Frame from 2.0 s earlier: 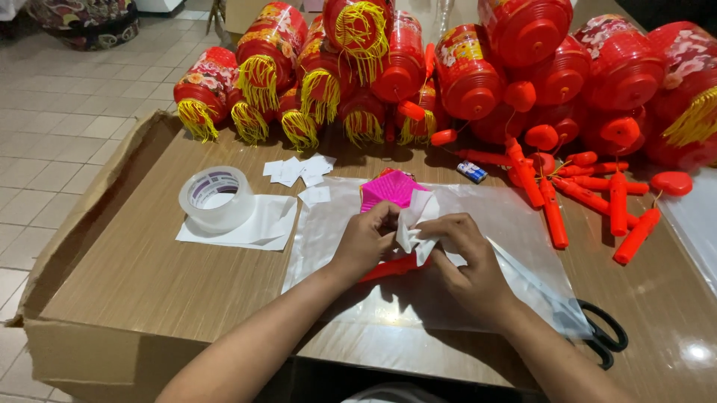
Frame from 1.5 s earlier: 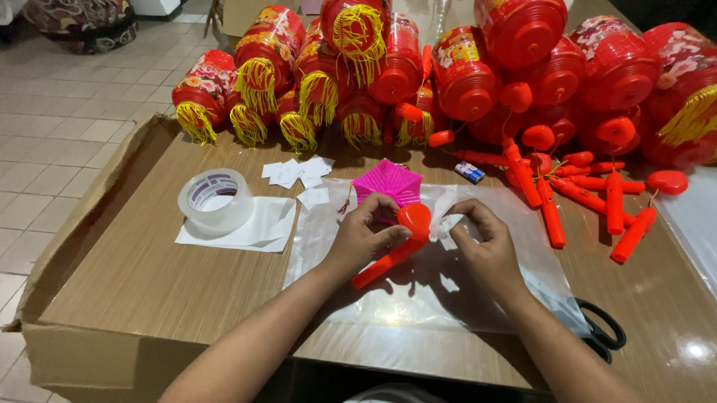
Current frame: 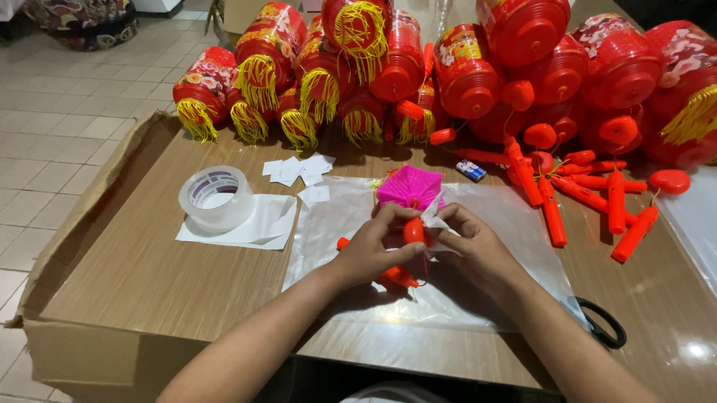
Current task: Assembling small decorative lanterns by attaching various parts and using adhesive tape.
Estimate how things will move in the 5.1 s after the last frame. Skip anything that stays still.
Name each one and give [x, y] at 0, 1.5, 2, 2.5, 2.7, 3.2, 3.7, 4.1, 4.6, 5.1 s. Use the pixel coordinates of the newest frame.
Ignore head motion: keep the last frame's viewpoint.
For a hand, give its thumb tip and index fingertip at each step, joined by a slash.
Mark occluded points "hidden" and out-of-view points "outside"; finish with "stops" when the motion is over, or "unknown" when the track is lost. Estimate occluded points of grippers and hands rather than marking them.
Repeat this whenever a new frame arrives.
small red lantern with pink roof, yellow tassel and attached handle: [406, 195] [403, 218] [402, 215] [400, 211] [403, 211] [408, 218] [418, 221] [413, 214] [410, 212] [402, 205]
crumpled white tissue: [435, 222] [457, 225] [427, 223] [424, 219] [456, 205] [444, 216] [491, 181] [451, 203] [481, 189] [437, 215]
left hand: [418, 250]/[413, 218] [398, 217]/[391, 224] [405, 217]/[394, 227] [402, 211]/[393, 224] [397, 211]/[389, 224] [412, 223]/[403, 236] [417, 223]/[409, 237] [403, 209]/[407, 221] [398, 206]/[405, 211] [389, 194]/[399, 205]
right hand: [430, 230]/[435, 225] [465, 209]/[463, 202] [432, 232]/[418, 217] [429, 235]/[418, 218] [451, 216]/[455, 196] [438, 220]/[443, 212] [490, 194]/[496, 187] [451, 215]/[456, 205] [477, 201]/[484, 195] [436, 225]/[441, 219]

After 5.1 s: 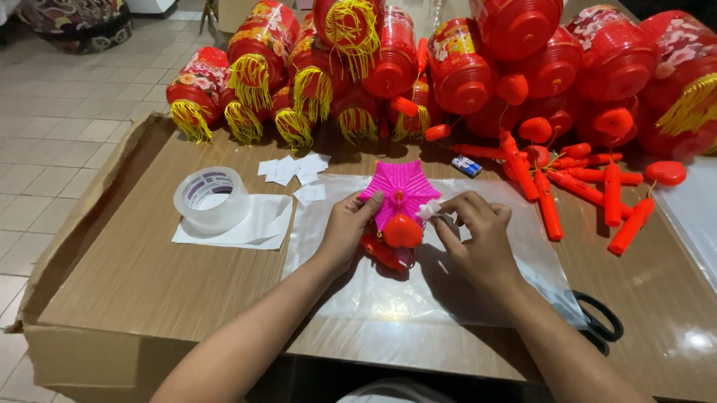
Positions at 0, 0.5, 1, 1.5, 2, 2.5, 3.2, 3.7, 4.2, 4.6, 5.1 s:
small red lantern with pink roof, yellow tassel and attached handle: [398, 201] [393, 196] [381, 193] [388, 197] [389, 191] [393, 204] [391, 215] [387, 206] [390, 207] [392, 196] [401, 206]
crumpled white tissue: [432, 210] [452, 197] [426, 220] [415, 233] [429, 216] [432, 219] [431, 217] [458, 242] [432, 236] [449, 223] [451, 228]
left hand: [384, 190]/[395, 201] [391, 198]/[391, 204] [392, 205]/[391, 212] [389, 205]/[391, 217] [385, 197]/[389, 211] [414, 231]/[398, 240] [403, 250]/[387, 183] [395, 237]/[380, 177] [404, 235]/[396, 181] [403, 229]/[415, 190] [416, 243]/[358, 163]
right hand: [432, 221]/[437, 214] [451, 209]/[459, 202] [423, 228]/[422, 215] [410, 241]/[406, 231] [429, 229]/[433, 217] [432, 229]/[431, 217] [431, 225]/[435, 218] [448, 240]/[447, 226] [422, 236]/[428, 229] [443, 208]/[436, 205] [427, 211]/[437, 206]

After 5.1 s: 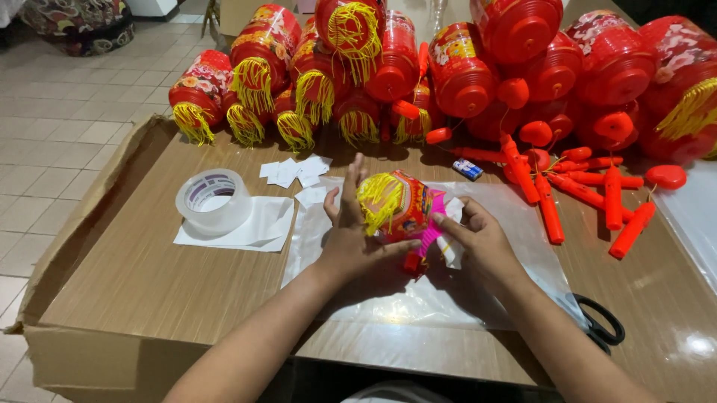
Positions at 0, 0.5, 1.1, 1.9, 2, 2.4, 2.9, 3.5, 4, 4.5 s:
small red lantern with pink roof, yellow tassel and attached handle: [401, 209] [397, 212] [404, 230] [399, 234] [399, 237] [401, 235] [400, 224] [401, 226] [399, 220] [395, 249]
crumpled white tissue: [451, 232] [451, 214] [447, 221] [442, 230] [441, 233] [442, 236] [440, 275] [441, 249] [459, 222] [440, 247]
left hand: [417, 246]/[359, 167] [409, 249]/[374, 196] [412, 267]/[395, 206] [383, 259]/[408, 201] [381, 261]/[407, 204] [403, 275]/[410, 204] [371, 224]/[381, 188] [415, 256]/[390, 201] [397, 261]/[393, 186] [377, 281]/[408, 215]
right hand: [428, 214]/[437, 210] [446, 222]/[448, 195] [433, 245]/[430, 237] [431, 239]/[429, 222] [430, 237]/[425, 220] [425, 250]/[426, 234] [435, 281]/[423, 275] [423, 261]/[425, 239] [447, 228]/[448, 225] [426, 257]/[418, 235]

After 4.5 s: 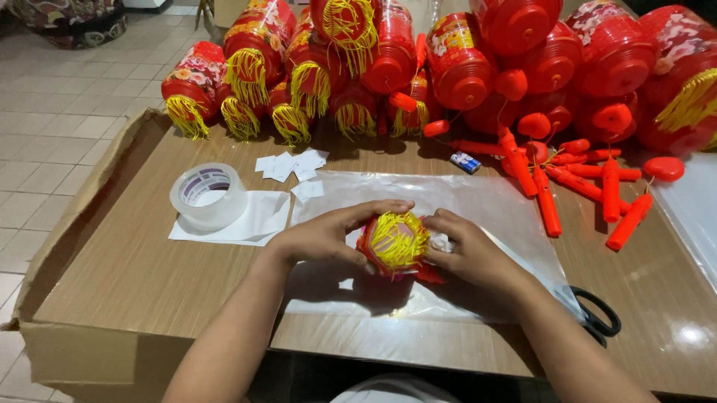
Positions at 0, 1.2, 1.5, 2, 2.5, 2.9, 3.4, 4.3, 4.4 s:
small red lantern with pink roof, yellow tassel and attached handle: [394, 243] [410, 250] [405, 238] [397, 232] [375, 225] [386, 234] [390, 231] [381, 229] [382, 226]
crumpled white tissue: [439, 241] [461, 214] [454, 223] [430, 217] [400, 248] [413, 223] [414, 211] [389, 247] [390, 241]
left hand: [376, 276]/[407, 209] [392, 295]/[439, 259] [394, 272]/[411, 207] [376, 266]/[405, 223] [384, 254]/[373, 205] [400, 257]/[386, 215] [400, 249]/[386, 212] [395, 219]/[386, 209] [395, 216]/[387, 207]
right hand: [425, 251]/[417, 229] [441, 215]/[450, 201] [435, 223]/[440, 212] [430, 225]/[423, 210] [408, 254]/[400, 236] [420, 230]/[415, 217] [421, 225]/[415, 211] [393, 267]/[387, 257] [384, 271]/[379, 255]

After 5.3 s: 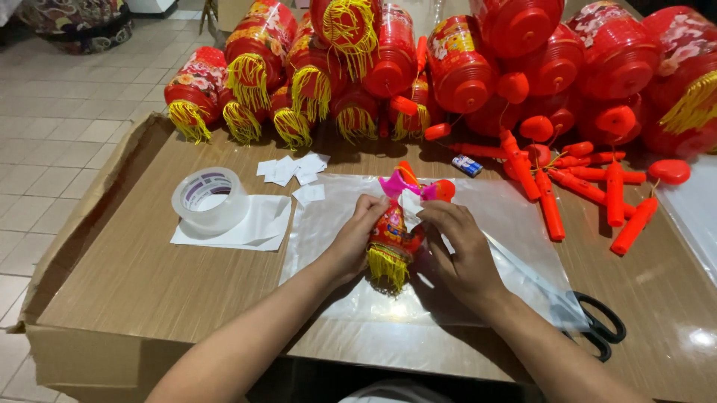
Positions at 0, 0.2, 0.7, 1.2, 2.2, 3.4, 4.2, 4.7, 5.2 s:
small red lantern with pink roof, yellow tassel and attached handle: [393, 227] [387, 218] [395, 222] [402, 232] [396, 220] [385, 202] [396, 231] [393, 212] [395, 215]
crumpled white tissue: [411, 207] [414, 208] [429, 204] [408, 212] [416, 219] [419, 217] [425, 220] [393, 233] [402, 223]
left hand: [384, 197]/[384, 211] [368, 186]/[370, 204] [377, 192]/[379, 208] [396, 205]/[407, 209] [390, 208]/[404, 201] [361, 185]/[392, 197] [388, 209]/[403, 206] [373, 191]/[394, 196] [373, 193]/[400, 205]
right hand: [429, 229]/[417, 215] [425, 232]/[419, 219] [438, 223]/[431, 214] [431, 233]/[415, 214] [430, 230]/[422, 223] [435, 233]/[427, 227] [437, 229]/[426, 222] [411, 252]/[398, 242] [420, 241]/[407, 233]

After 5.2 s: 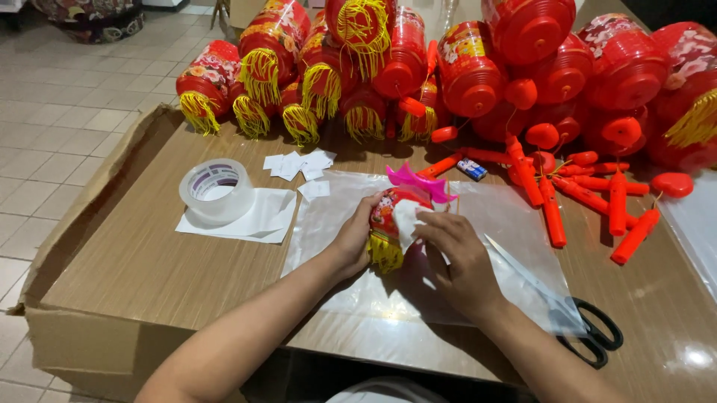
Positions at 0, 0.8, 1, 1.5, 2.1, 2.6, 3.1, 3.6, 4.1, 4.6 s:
small red lantern with pink roof, yellow tassel and attached handle: [401, 214] [406, 214] [405, 218] [410, 237] [391, 202] [403, 218] [392, 200] [410, 229] [389, 203] [403, 222]
crumpled white tissue: [409, 221] [425, 216] [402, 236] [426, 216] [392, 243] [437, 213] [406, 238] [434, 203] [385, 249] [436, 208]
left hand: [381, 191]/[406, 204] [384, 194]/[404, 207] [394, 195]/[407, 201] [412, 225]/[419, 213] [372, 179]/[384, 186] [382, 191]/[399, 194] [366, 180]/[391, 193] [395, 204]/[409, 201] [363, 182]/[388, 192] [381, 191]/[407, 199]
right hand: [426, 239]/[414, 231] [441, 230]/[432, 226] [414, 253]/[404, 246] [442, 229]/[431, 220] [410, 257]/[395, 251] [442, 233]/[439, 219] [416, 247]/[409, 240] [447, 227]/[442, 210] [406, 257]/[389, 257] [444, 225]/[440, 216]

